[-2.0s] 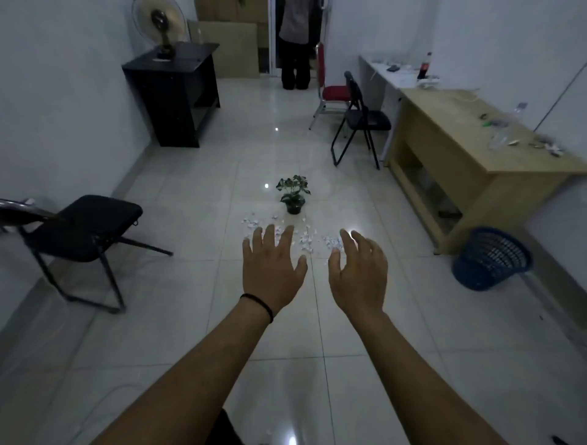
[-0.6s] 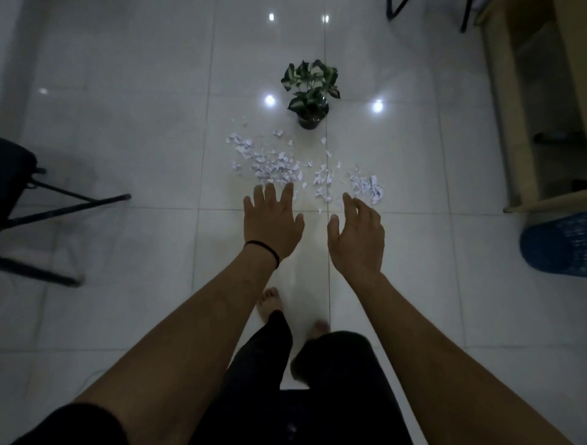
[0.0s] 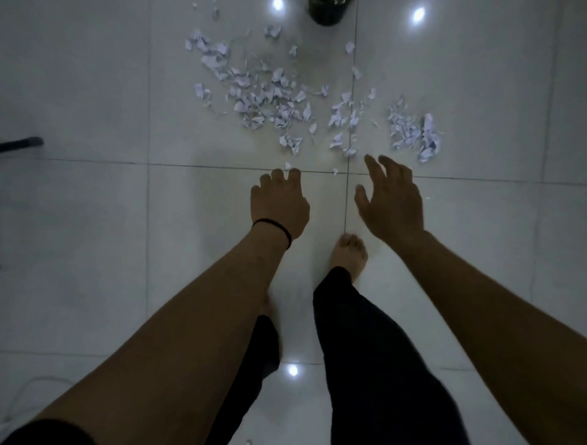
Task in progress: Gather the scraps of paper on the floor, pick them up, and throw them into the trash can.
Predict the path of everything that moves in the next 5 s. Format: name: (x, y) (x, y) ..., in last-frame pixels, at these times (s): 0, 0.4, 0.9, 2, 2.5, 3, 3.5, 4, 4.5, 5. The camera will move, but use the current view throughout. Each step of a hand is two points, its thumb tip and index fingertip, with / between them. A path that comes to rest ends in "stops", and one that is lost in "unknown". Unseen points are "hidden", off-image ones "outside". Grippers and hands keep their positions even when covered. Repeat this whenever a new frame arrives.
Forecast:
bunch of white paper scraps: (399, 130) (399, 130) (399, 130) (399, 130) (399, 130) (399, 133) (363, 133) (354, 125) (348, 121) (340, 121)
left hand: (301, 201)/(291, 179) (292, 197)/(284, 188) (300, 185)/(291, 163) (345, 164)/(334, 124) (356, 160)/(354, 122) (349, 145)/(347, 113) (330, 158)/(304, 115) (346, 153)/(350, 103) (339, 128)/(332, 116) (323, 124)/(325, 120)
right hand: (362, 187)/(373, 157) (353, 190)/(355, 167) (343, 185)/(349, 167) (361, 157)/(384, 136) (357, 184)/(389, 159) (397, 130)/(441, 115) (359, 143)/(395, 114) (349, 150)/(367, 103) (340, 143)/(350, 100) (341, 130)/(347, 117)

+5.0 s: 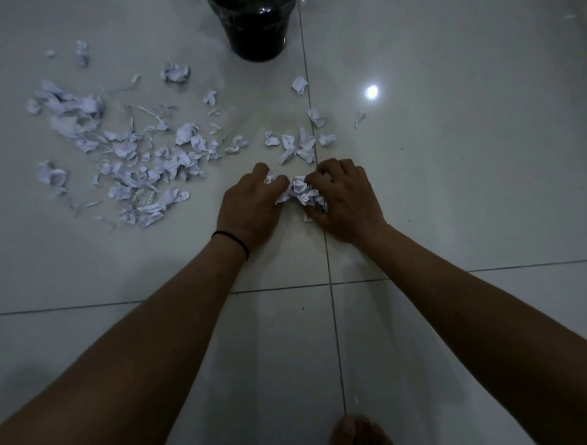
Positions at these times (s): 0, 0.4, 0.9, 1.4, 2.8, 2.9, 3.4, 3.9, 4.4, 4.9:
bunch of white paper scraps: (299, 191) (299, 191) (326, 166) (491, 138) outside outside outside outside outside outside
left hand: (273, 199)/(275, 192) (276, 193)/(268, 205) (317, 161)/(299, 177) (529, 104)/(485, 150) unknown
right hand: (305, 204)/(312, 182) (303, 209)/(319, 196) (347, 185)/(355, 199) (550, 198)/outside unknown

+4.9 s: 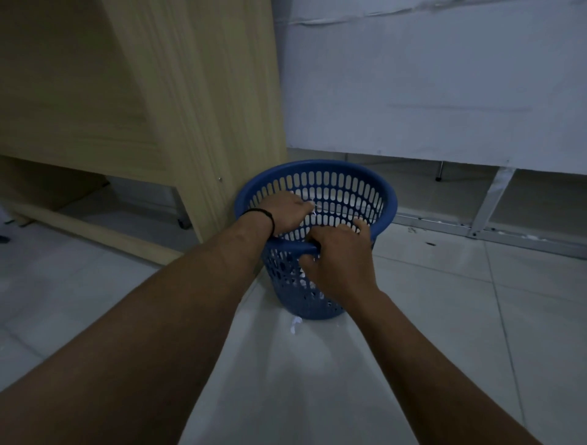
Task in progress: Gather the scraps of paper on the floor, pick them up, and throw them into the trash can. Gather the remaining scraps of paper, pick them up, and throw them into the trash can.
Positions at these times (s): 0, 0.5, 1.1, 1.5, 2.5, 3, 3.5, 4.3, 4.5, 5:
left hand: (313, 204)/(303, 222) (261, 229)/(255, 251) (210, 324)/(207, 302) (224, 360)/(222, 351) (191, 361)/(190, 368) (117, 369)/(120, 368) outside unknown
right hand: (306, 251)/(310, 254) (279, 279)/(284, 283) (243, 354)/(247, 353) (267, 370)/(261, 359) (176, 307)/(177, 309) (175, 303)/(188, 306) outside unknown

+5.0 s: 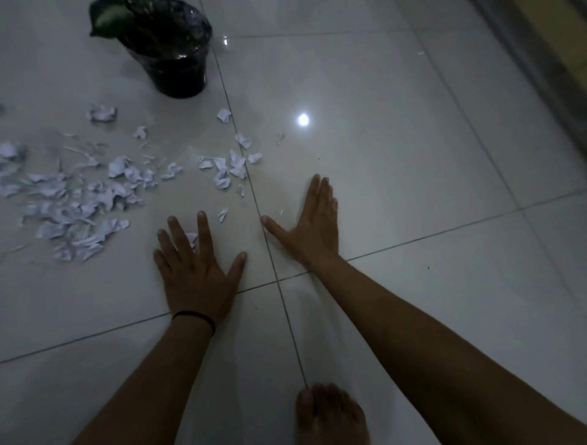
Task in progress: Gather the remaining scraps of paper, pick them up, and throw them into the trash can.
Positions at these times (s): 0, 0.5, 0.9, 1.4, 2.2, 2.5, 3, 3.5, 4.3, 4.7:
bunch of white paper scraps: (92, 206) (92, 206) (92, 206) (92, 206) (161, 179) (160, 184) (127, 192) (117, 195) (152, 136) (276, 66)
left hand: (240, 254)/(198, 216) (215, 207)/(187, 174) (187, 193)/(125, 160) (166, 220)/(91, 190) (172, 201)/(127, 158) (147, 194)/(134, 187) (75, 173)/(89, 197) (54, 165)/(78, 198) (104, 107)/(113, 142) (254, 24)/(254, 72)
right hand: (262, 220)/(318, 178) (208, 188)/(250, 149) (228, 148)/(269, 111) (194, 138)/(199, 124) (189, 211)/(202, 144) (165, 195)/(158, 141) (127, 215)/(107, 163) (129, 192)/(133, 186) (167, 134)/(184, 151) (295, 73)/(309, 97)

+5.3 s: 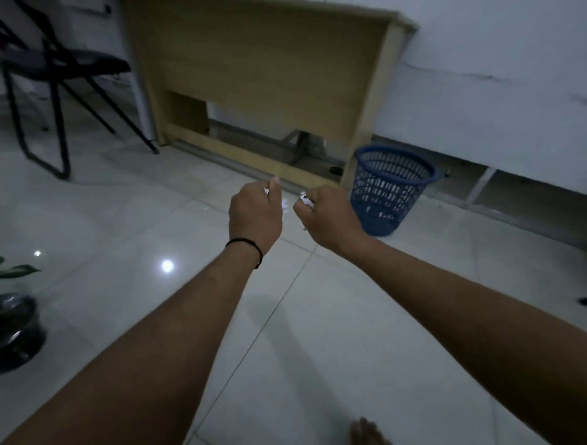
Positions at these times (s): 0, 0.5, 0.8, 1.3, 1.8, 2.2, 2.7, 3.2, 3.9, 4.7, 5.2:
bunch of white paper scraps: (292, 200) (396, 168) (406, 155) (393, 157) (390, 157) (396, 150) (383, 189) (375, 211) (375, 211) hidden hidden
left hand: (275, 178)/(282, 207) (384, 146)/(382, 170) (399, 138)/(399, 155) (392, 140)/(393, 154) (395, 142)/(394, 157) (401, 136)/(403, 149) (393, 160)/(388, 164) (392, 166)/(387, 173) (370, 168)/(362, 165) (143, 244)/(128, 232) outside
right hand: (302, 201)/(312, 223) (414, 167)/(416, 180) (420, 157)/(421, 166) (398, 157)/(400, 167) (403, 170)/(403, 177) (404, 175)/(405, 177) (406, 175)/(406, 179) (402, 166)/(400, 179) (385, 165)/(383, 166) (174, 234)/(173, 215) outside

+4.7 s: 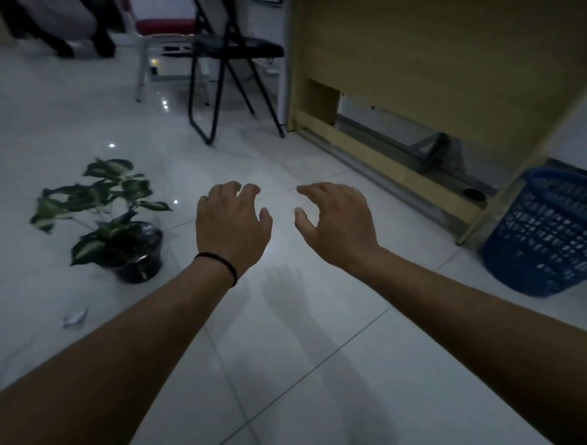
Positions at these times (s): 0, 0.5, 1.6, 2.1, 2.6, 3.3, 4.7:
left hand: (255, 211)/(245, 194) (2, 272)/outside (27, 435)/outside (13, 419)/outside outside outside outside
right hand: (288, 208)/(292, 188) (45, 279)/(60, 239) (46, 414)/(68, 338) (0, 392)/(18, 338) (2, 376)/(9, 339) outside outside

